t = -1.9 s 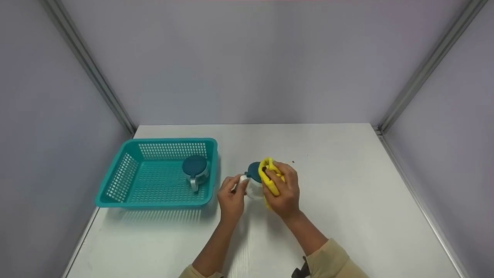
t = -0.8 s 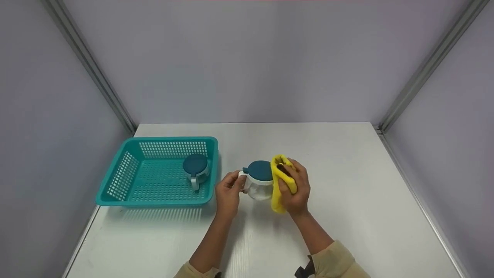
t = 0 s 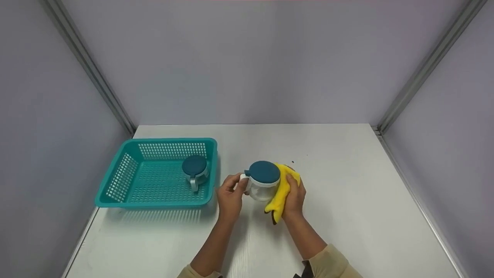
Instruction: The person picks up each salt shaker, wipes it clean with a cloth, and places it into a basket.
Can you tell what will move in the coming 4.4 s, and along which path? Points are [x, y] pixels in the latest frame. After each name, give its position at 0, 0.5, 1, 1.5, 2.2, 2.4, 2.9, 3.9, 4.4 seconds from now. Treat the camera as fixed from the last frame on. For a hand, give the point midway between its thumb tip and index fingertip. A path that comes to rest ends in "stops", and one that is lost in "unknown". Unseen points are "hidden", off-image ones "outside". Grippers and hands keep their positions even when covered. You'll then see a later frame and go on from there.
glass shaker with blue lid: [263, 180] [267, 181] [267, 180] [264, 178] [263, 177] [262, 176] [257, 172] [255, 170] [259, 167]
yellow cloth: [281, 191] [288, 189] [285, 189] [280, 192] [277, 194] [277, 193] [274, 193] [255, 199] [254, 189]
left hand: [245, 176] [253, 184] [253, 186] [250, 184] [248, 182] [247, 182] [244, 179] stops
right hand: [287, 172] [293, 172] [291, 174] [287, 176] [285, 178] [282, 180] [270, 186] [248, 203] [245, 193]

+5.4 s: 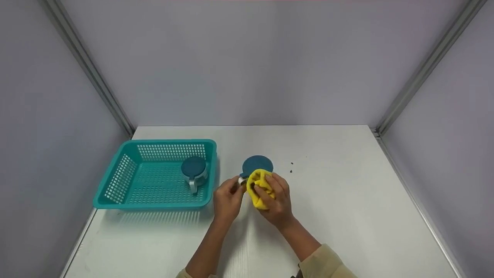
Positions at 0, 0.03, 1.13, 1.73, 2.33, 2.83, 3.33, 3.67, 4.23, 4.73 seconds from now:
glass shaker with blue lid: [257, 166] [257, 166] [252, 170] [251, 169] [247, 168] [246, 169] [245, 171] [236, 168] [210, 163] [173, 161]
yellow cloth: [260, 188] [261, 188] [257, 195] [257, 198] [264, 195] [270, 188] [282, 184] [298, 196] [298, 202] [299, 202]
left hand: [243, 181] [243, 181] [241, 180] [239, 178] [235, 177] [233, 178] [231, 179] [222, 176] [196, 173] [159, 170]
right hand: [253, 190] [254, 189] [248, 197] [247, 203] [254, 197] [264, 189] [279, 181] [294, 181] stops

